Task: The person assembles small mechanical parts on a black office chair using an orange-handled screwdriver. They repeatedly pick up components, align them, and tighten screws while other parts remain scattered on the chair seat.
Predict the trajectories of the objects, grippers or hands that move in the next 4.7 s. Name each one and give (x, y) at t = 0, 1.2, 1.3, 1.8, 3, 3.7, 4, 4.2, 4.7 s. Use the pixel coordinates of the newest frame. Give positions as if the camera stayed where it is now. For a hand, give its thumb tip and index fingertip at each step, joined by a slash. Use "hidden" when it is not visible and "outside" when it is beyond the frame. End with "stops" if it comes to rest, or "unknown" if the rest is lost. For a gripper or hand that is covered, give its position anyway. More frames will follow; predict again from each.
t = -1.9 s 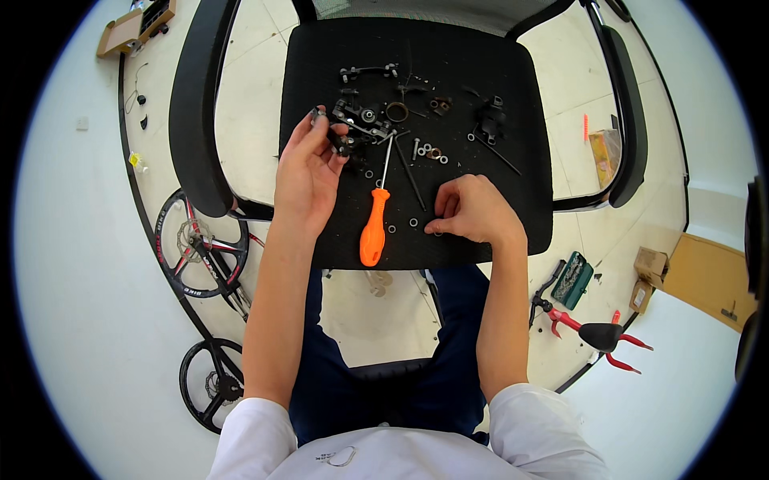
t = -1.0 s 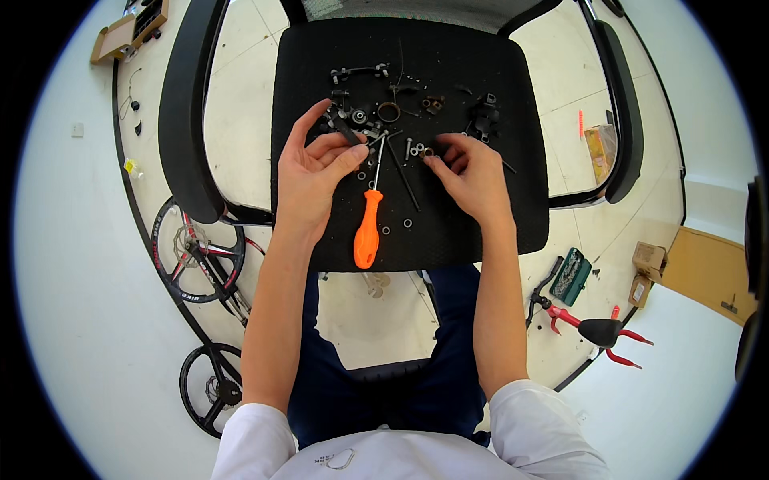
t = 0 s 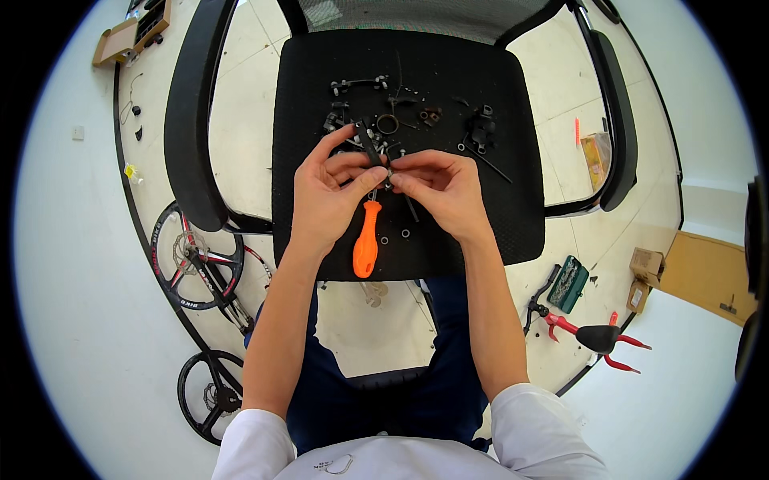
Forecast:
black metal bracket with bolts: (370, 148) (395, 197) (397, 194) (410, 182) (404, 172) (410, 170) (402, 179) (398, 180) (386, 172)
left hand: (382, 172)/(357, 129) (376, 212)/(386, 182) (381, 210)/(392, 182) (344, 158)/(329, 139) (418, 190)/(405, 175) (406, 182)/(403, 173) (401, 184)/(402, 180) (401, 187)/(409, 191) (403, 194)/(389, 163)
right hand: (397, 178)/(394, 166) (288, 376)/(259, 356) (333, 336)/(312, 307) (401, 184)/(404, 173) (413, 167)/(415, 162) (422, 152)/(417, 172) (412, 159)/(413, 171) (409, 160)/(411, 170) (395, 192)/(395, 162)

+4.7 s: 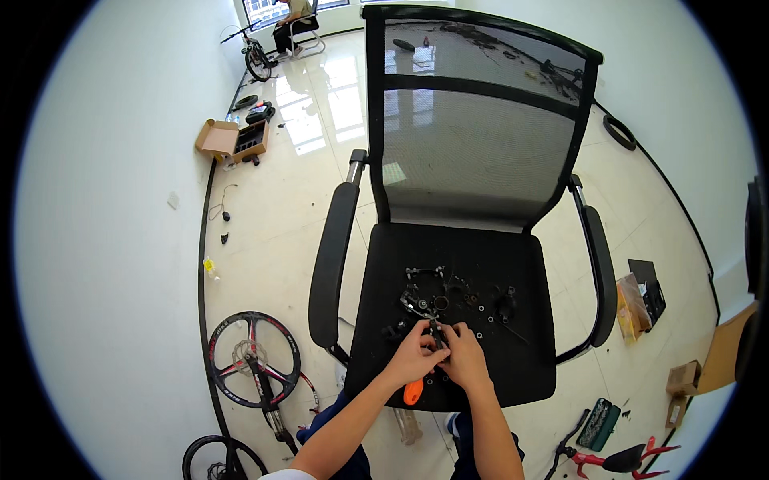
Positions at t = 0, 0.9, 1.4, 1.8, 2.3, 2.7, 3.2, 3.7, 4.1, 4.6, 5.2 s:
left hand: (446, 351)/(439, 329) (439, 352)/(427, 325) (440, 353)/(429, 325) (442, 353)/(432, 326) (440, 352)/(431, 327) (439, 355)/(435, 328) (440, 351)/(434, 326) (438, 349)/(434, 325) (436, 343)/(436, 338) (439, 342)/(437, 342) (426, 331)/(416, 331)
right hand: (441, 349)/(443, 328) (449, 348)/(450, 338) (448, 360)/(447, 350) (451, 366)/(450, 357) (452, 352)/(453, 345) (452, 351)/(454, 341) (450, 346)/(454, 341) (446, 348)/(447, 341) (445, 339)/(447, 336) (446, 338)/(444, 334) (457, 335)/(462, 331)

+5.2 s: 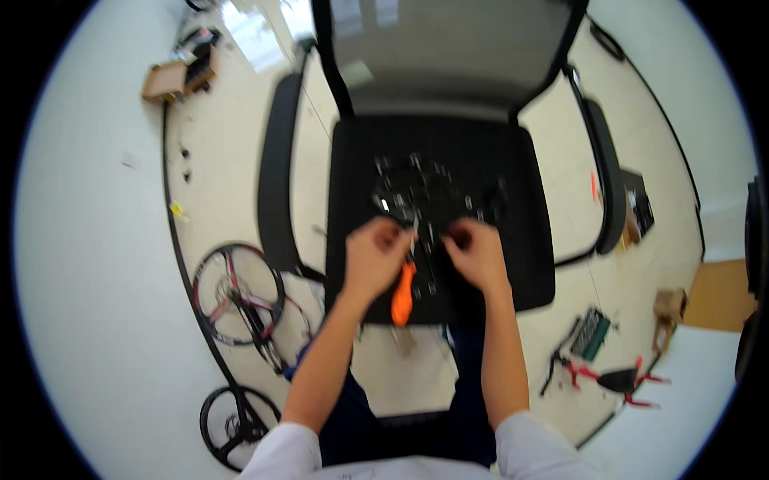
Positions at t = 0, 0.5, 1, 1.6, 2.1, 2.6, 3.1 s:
black metal bracket with bolts: hidden hidden (380, 222) (405, 246) (405, 243) (405, 239) (405, 236)
left hand: (412, 232)/(400, 232) (385, 225)/(371, 228) (369, 207)/(387, 202) (405, 224)/(411, 242) (414, 238)/(406, 240) (412, 229)/(414, 237) (397, 216)/(408, 236)
right hand: (448, 235)/(453, 230) (430, 245)/(434, 231) (456, 227)/(458, 228) (429, 232)/(440, 251) (428, 237)/(439, 258) (419, 235)/(425, 262) (435, 235)/(439, 253)

